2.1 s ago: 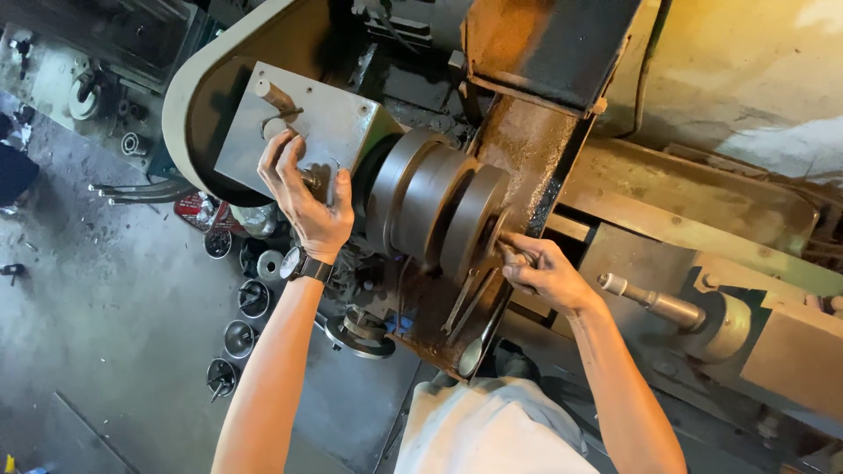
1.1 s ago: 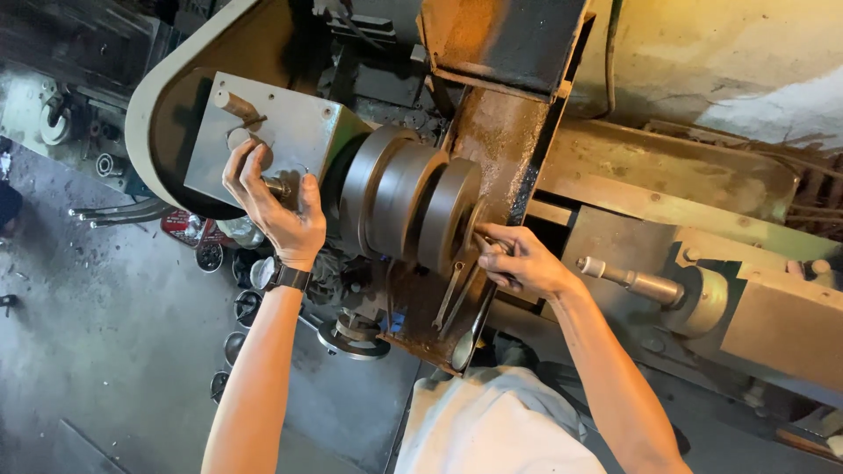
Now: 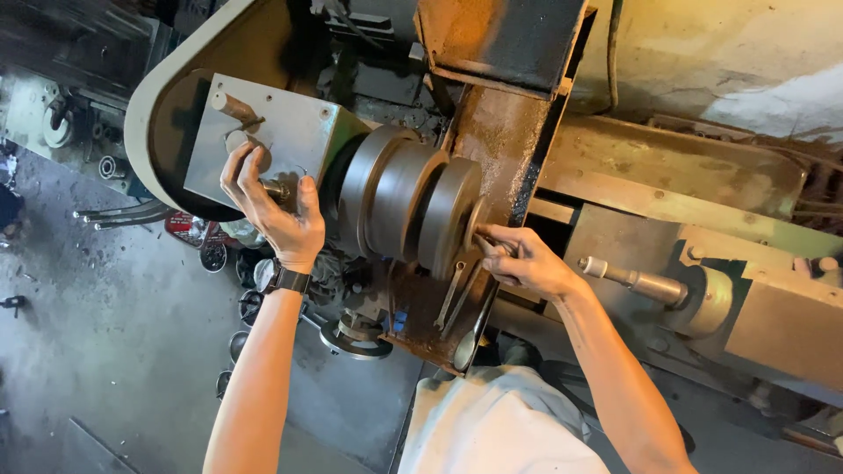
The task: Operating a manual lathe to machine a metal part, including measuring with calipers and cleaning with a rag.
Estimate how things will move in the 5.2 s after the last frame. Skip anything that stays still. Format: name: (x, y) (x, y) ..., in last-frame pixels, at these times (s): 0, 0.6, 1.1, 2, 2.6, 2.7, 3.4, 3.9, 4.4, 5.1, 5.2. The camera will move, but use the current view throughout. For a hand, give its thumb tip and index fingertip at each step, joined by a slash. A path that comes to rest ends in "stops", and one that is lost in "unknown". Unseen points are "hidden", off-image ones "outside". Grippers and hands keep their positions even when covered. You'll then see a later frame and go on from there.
left hand: (309, 174)/(261, 150) (310, 174)/(261, 150) (310, 174)/(261, 149) (309, 173)/(262, 149) (311, 174)/(263, 149) (311, 173)/(262, 149) (310, 174)/(264, 150) (312, 171)/(263, 148) (309, 170)/(262, 146) (303, 175)/(244, 151) (301, 180)/(236, 156)
right hand: (486, 265)/(469, 235) (485, 265)/(469, 231) (486, 266)/(469, 235) (485, 265)/(469, 229) (487, 265)/(468, 228) (487, 265)/(468, 229) (485, 266)/(468, 230) (484, 263)/(465, 228) (486, 263)/(468, 225) (487, 266)/(474, 228) (500, 278)/(491, 241)

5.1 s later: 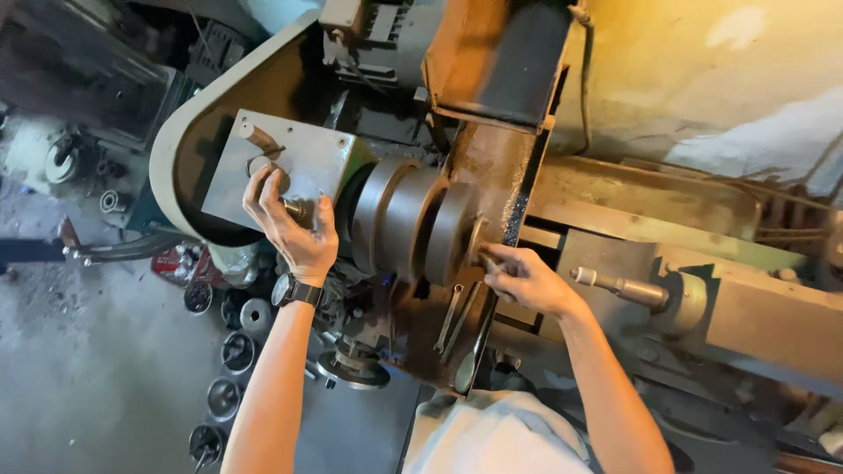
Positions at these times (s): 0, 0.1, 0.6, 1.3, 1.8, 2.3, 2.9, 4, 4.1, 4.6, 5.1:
grey-green cloth rag: hidden hidden hidden hidden (285, 318) (282, 281) (190, 430) outside (548, 446) (502, 332) (503, 335)
thin abrasive stick: (493, 263) (501, 272) (807, 453) (802, 419) hidden hidden hidden hidden hidden hidden hidden
left hand: (325, 194)/(276, 173) (324, 198)/(269, 176) (512, 390)/(518, 364) (500, 377)/(501, 351) (376, 365)/(372, 356) (305, 286)/(292, 286) (142, 452)/(156, 458) (536, 473)/(539, 433) outside/(552, 430) (401, 173)/(395, 162) (370, 230)/(349, 213)
right hand: (488, 282)/(475, 248) (500, 293)/(491, 260) (791, 448)/(793, 448) (804, 415)/(810, 414) (560, 438)/(561, 424) (450, 436)/(451, 424) (396, 435)/(396, 426) outside/(627, 394) (545, 417)/(606, 331) (482, 282)/(516, 226) (482, 269)/(489, 236)

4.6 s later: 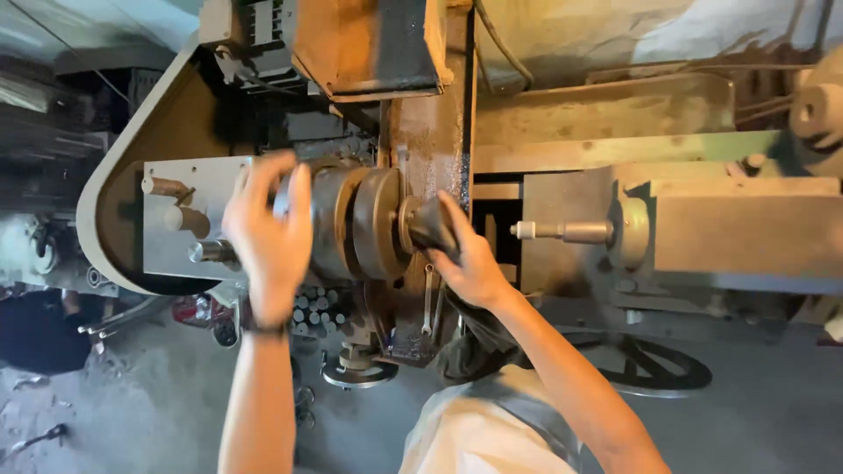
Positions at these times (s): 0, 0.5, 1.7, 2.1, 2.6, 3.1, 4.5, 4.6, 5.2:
grey-green cloth rag: (461, 296) (466, 298) (493, 342) (485, 378) (361, 409) (368, 381) (279, 313) (273, 300) (274, 319)
shiny steel cylindrical pin: (208, 252) (208, 252) (208, 252) (208, 252) (208, 252) (175, 223) (430, 331) (442, 332) (503, 306)
left hand: (309, 175)/(301, 165) (312, 234)/(288, 224) (470, 387)/(442, 322) (472, 430)/(469, 395) (334, 432)/(288, 394) (353, 443)/(364, 407) (271, 319)/(231, 318) (286, 303)/(240, 301) (255, 253)/(232, 241)
right hand: (436, 252)/(450, 190) (434, 240)/(432, 206) (510, 317)/(491, 282) (511, 341)/(514, 310) (379, 388)/(377, 367) (152, 259)/(164, 218) (426, 342)/(421, 332) (441, 339)/(436, 330) (506, 320)/(495, 295)

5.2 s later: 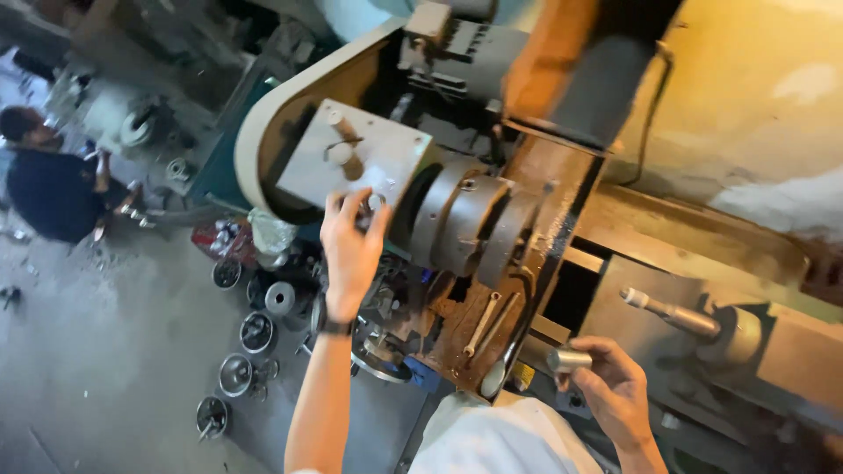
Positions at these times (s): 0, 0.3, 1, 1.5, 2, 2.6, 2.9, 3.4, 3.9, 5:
shiny steel cylindrical pin: (570, 359) (549, 346) (541, 344) (529, 278) (529, 269) (533, 264) (531, 266) (532, 259) stops
needle roller bearing cage: (373, 205) (493, 312) (526, 339) (513, 272) (510, 267) hidden hidden hidden hidden hidden
left hand: (391, 213)/(378, 195) (493, 328)/(495, 294) (533, 354)/(544, 320) (448, 208)/(450, 184) (444, 210)/(448, 189) (446, 206)/(451, 186) (446, 212)/(451, 188) (455, 213)/(454, 187) (452, 207)/(451, 184) (442, 207)/(424, 173)
right hand: (580, 372)/(574, 346) (552, 360)/(555, 330) (546, 355)/(543, 330) (526, 288)/(529, 274) (526, 282)/(537, 261) (525, 277)/(537, 255) (529, 279)/(540, 257) (569, 211)/(513, 212) (567, 213)/(506, 218) (476, 386)/(499, 362)

